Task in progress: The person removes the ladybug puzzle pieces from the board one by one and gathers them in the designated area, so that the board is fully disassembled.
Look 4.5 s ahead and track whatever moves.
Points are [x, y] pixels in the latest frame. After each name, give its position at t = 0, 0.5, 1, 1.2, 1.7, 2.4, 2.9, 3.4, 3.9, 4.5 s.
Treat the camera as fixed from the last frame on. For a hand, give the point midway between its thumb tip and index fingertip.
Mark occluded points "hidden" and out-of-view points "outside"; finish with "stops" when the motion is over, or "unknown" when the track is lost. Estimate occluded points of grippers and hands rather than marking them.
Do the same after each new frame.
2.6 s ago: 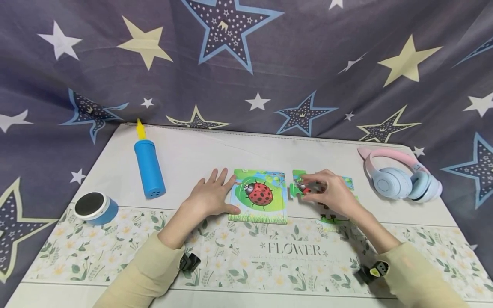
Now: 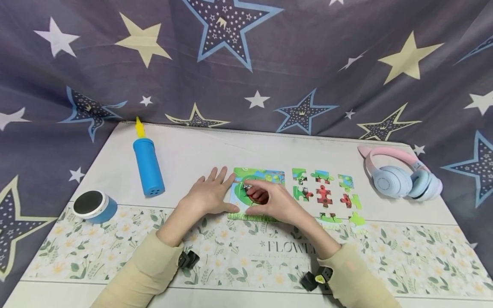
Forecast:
pale blue grassy corner puzzle piece: [239, 211] [239, 211] [239, 211] [239, 211] [239, 211] [239, 211] [240, 211] [240, 210] [245, 206] [286, 205]
right hand: [239, 196] [240, 200] [239, 203] [239, 203] [239, 204] [237, 206] [237, 206] [236, 206] [240, 200] [285, 206]

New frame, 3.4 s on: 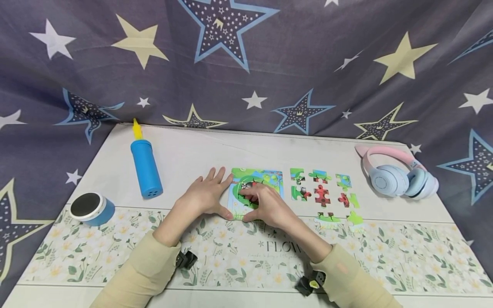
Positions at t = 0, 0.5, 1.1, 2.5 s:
pale blue grassy corner puzzle piece: [238, 210] [243, 206] [284, 205] [301, 216]
right hand: [234, 206] [238, 201] [283, 206] [299, 215]

